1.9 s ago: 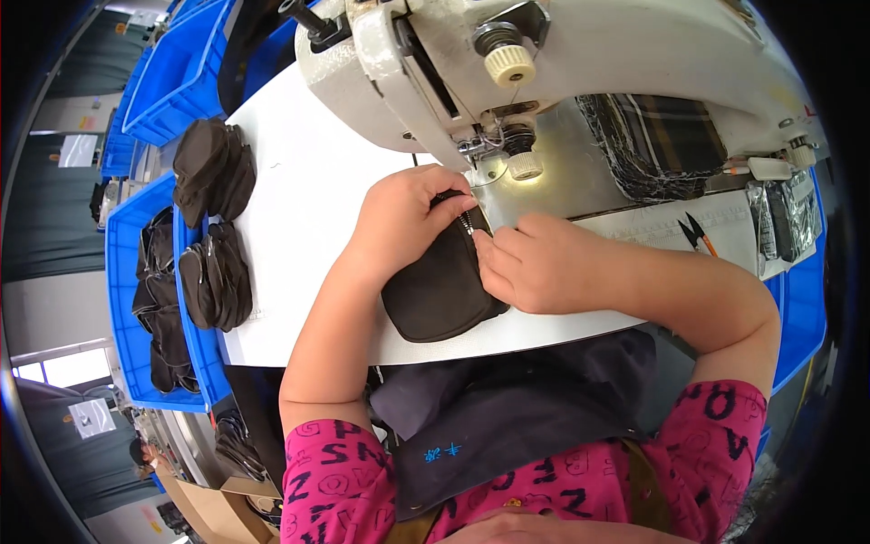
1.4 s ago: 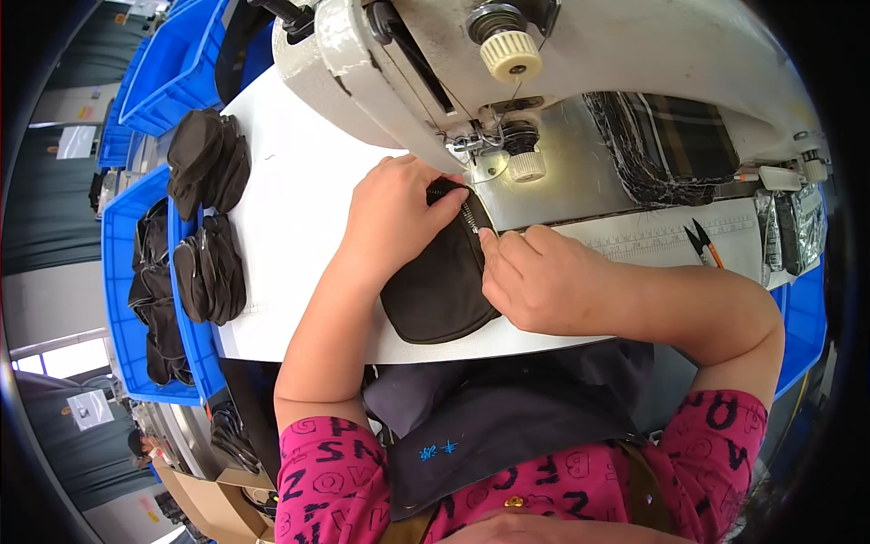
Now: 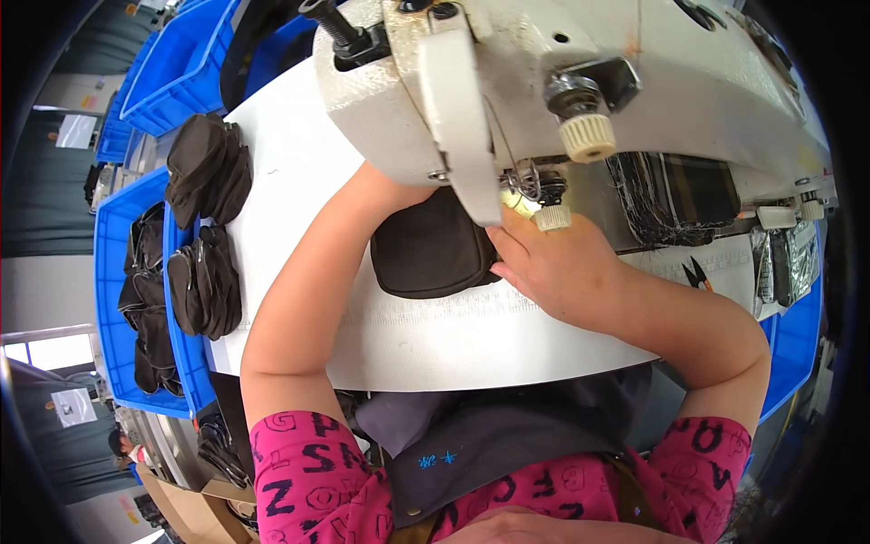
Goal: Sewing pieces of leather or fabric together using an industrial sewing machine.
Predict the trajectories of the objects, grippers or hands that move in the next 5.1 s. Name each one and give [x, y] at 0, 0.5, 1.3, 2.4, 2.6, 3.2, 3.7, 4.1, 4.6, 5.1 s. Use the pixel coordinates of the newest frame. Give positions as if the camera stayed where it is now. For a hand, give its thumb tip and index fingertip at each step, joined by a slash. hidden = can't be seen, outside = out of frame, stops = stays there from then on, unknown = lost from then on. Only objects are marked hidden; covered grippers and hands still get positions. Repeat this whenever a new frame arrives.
dark fabric zippered pouch: [432, 238] [436, 223] [432, 215] [429, 196] [429, 196] [429, 194] [423, 183] [420, 180] [419, 172] [413, 178]
left hand: [461, 161]/[470, 134] [468, 257]/[470, 204] [471, 266]/[488, 223] [472, 224]/[474, 201] [467, 228]/[471, 206] [472, 230]/[478, 211] [468, 212]/[475, 193] [464, 203]/[469, 187] stops
right hand: [503, 270]/[496, 233] [507, 268]/[516, 244] [516, 278]/[511, 254] [506, 259]/[501, 231] [501, 265]/[499, 239] [496, 280]/[501, 243] [491, 272]/[491, 225] [491, 269]/[487, 222] [493, 268]/[485, 215] [494, 256]/[488, 209]

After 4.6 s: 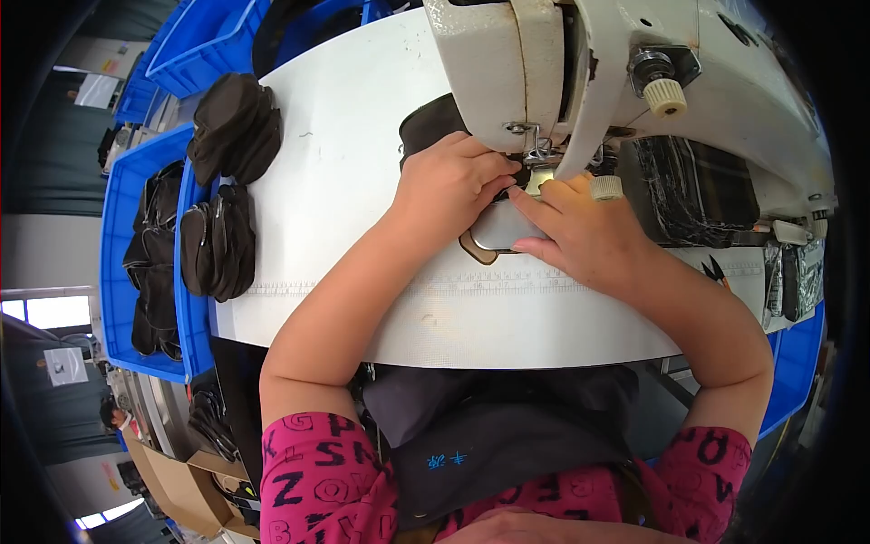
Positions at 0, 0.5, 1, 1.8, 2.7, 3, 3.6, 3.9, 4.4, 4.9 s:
dark fabric zippered pouch: [459, 148] [453, 153] [454, 155] [455, 170] [453, 166] [452, 169] [455, 189] [458, 197] [464, 195] [462, 204]
left hand: [501, 183]/[508, 169] [499, 179]/[506, 169] [504, 200]/[503, 174] [491, 211]/[505, 186] [498, 208]/[513, 188] [499, 204]/[515, 177] [509, 203]/[513, 179] [515, 210]/[509, 174] [484, 216]/[512, 171] [488, 238]/[523, 206]
right hand: [523, 251]/[521, 197] [526, 238]/[524, 191] [545, 216]/[527, 189] [549, 228]/[521, 203] [552, 230]/[532, 207] [555, 233]/[531, 205] [551, 221]/[539, 209] [557, 213]/[541, 197] [534, 258]/[524, 232] [545, 272]/[539, 254]

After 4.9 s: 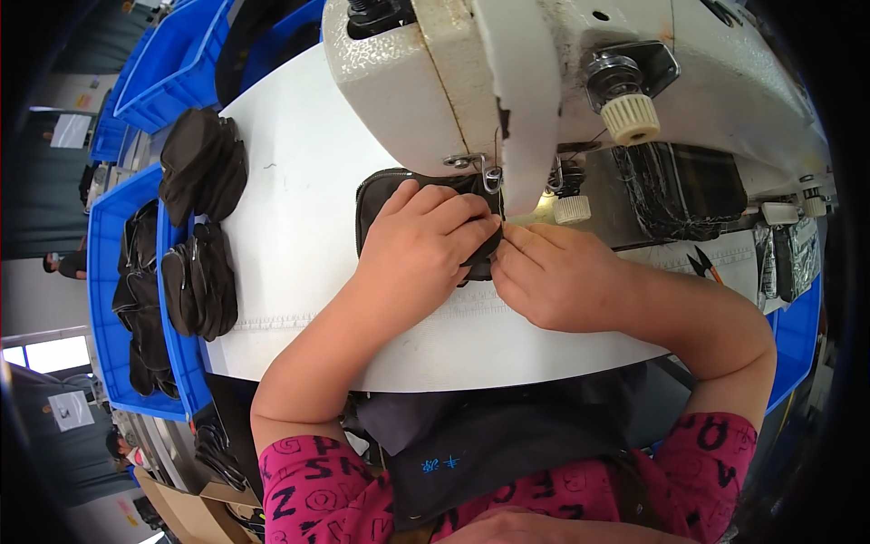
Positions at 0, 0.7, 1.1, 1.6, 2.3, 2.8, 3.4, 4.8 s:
dark fabric zippered pouch: [430, 224] [430, 219] [426, 200] [431, 192] [430, 195] [431, 190] [431, 197] [430, 201]
left hand: [461, 256]/[493, 220] [457, 252]/[496, 212] [471, 234]/[486, 195] [484, 206]/[468, 180] [471, 201]/[475, 175] [473, 206]/[478, 178] [478, 212]/[488, 184] [466, 226]/[481, 211]
right hand: [523, 284]/[515, 267] [528, 283]/[510, 253] [527, 260]/[508, 229] [508, 209]/[508, 194] [514, 198]/[519, 200] [502, 206]/[508, 200] [523, 209]/[520, 205] [494, 289]/[487, 247]

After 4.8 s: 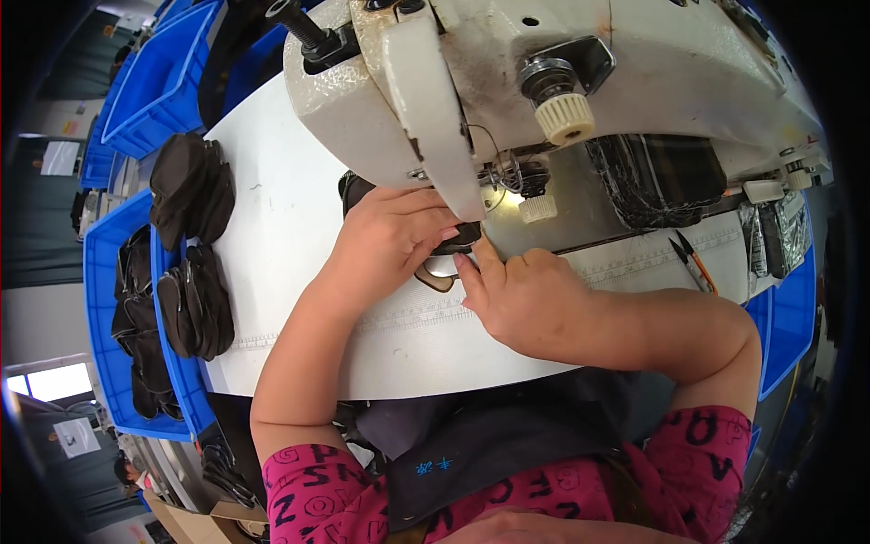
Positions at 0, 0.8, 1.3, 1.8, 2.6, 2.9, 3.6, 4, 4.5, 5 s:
dark fabric zippered pouch: [411, 211] [404, 193] [403, 192] [404, 189] [395, 198] [399, 200] [399, 199] [397, 194] [396, 202] [412, 222]
left hand: [447, 233]/[460, 217] [452, 216]/[460, 199] [450, 218]/[465, 200] [448, 216]/[462, 200] [445, 207]/[463, 185] [444, 206]/[455, 191] [454, 202]/[456, 189] [450, 203]/[454, 191] [450, 197]/[451, 186] [444, 258]/[452, 204]
right hand: [479, 292]/[469, 252] [475, 287]/[474, 236] [477, 286]/[468, 243] [480, 281]/[469, 247] [474, 283]/[466, 232] [474, 287]/[458, 237] [473, 289]/[459, 243] [469, 285]/[467, 248] [493, 263]/[477, 241] [500, 262]/[477, 230]

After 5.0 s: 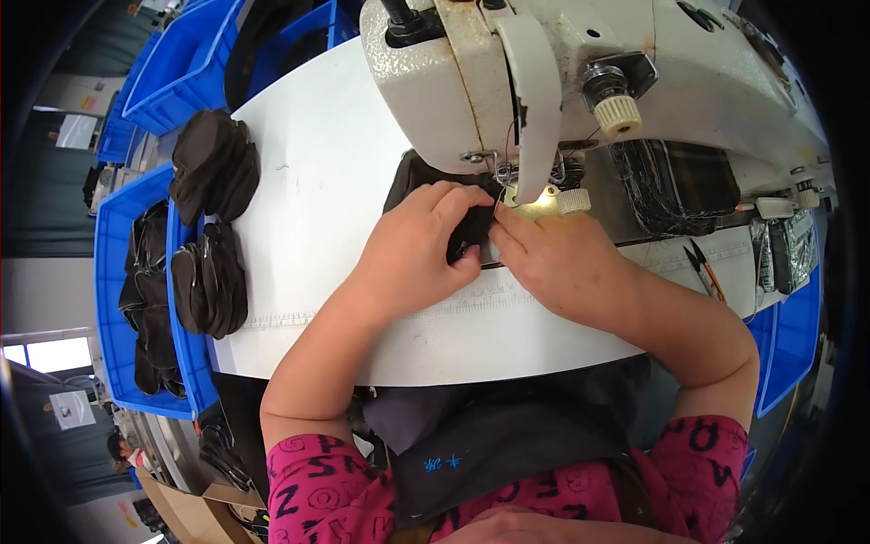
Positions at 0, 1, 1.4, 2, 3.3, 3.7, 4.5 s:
dark fabric zippered pouch: [440, 211] [445, 227] [443, 231] [449, 238] [453, 237] [448, 223] [452, 228]
left hand: [470, 248]/[481, 196] [470, 239]/[484, 215] [480, 219]/[495, 193] [482, 218]/[494, 192] [472, 231]/[492, 192] [477, 265]/[487, 205] [481, 249]/[496, 218]
right hand: [523, 257]/[503, 224] [517, 273]/[506, 252] [522, 270]/[514, 254] [529, 271]/[518, 255] [537, 264]/[530, 250] [528, 272]/[518, 259] [529, 283]/[532, 278]

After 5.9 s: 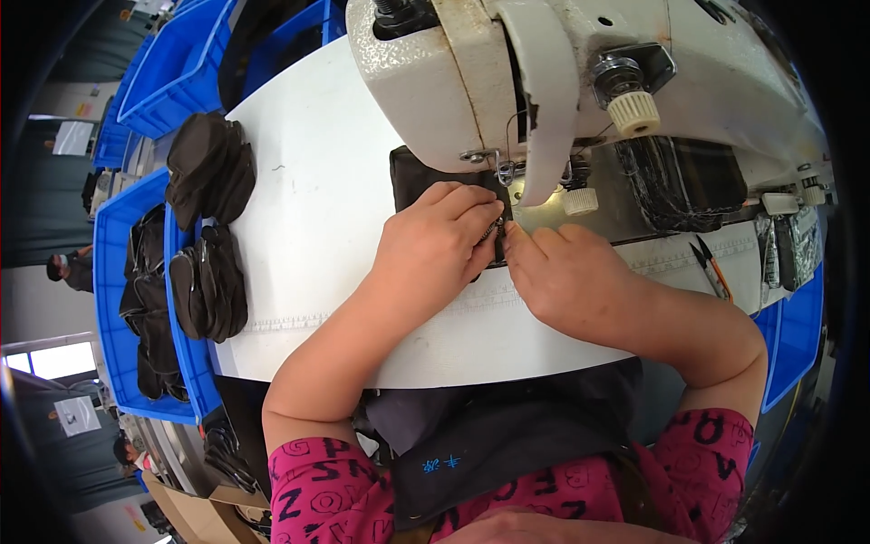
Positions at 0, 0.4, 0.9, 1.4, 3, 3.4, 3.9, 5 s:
dark fabric zippered pouch: [449, 208] [447, 192] [445, 190] [444, 194] [443, 182] [436, 181] [432, 177] [438, 200]
left hand: [485, 235]/[496, 207] [488, 218]/[496, 191] [459, 229]/[471, 213] [465, 219]/[491, 189] [484, 216]/[498, 202] [488, 211]/[498, 195] [459, 220]/[460, 190] [478, 256]/[499, 224]
right hand: [541, 277]/[523, 245] [540, 262]/[522, 229] [536, 249]/[526, 228] [521, 252]/[514, 235] [526, 253]/[518, 235] [528, 242]/[507, 217] [532, 234]/[500, 197] [533, 241]/[513, 225]

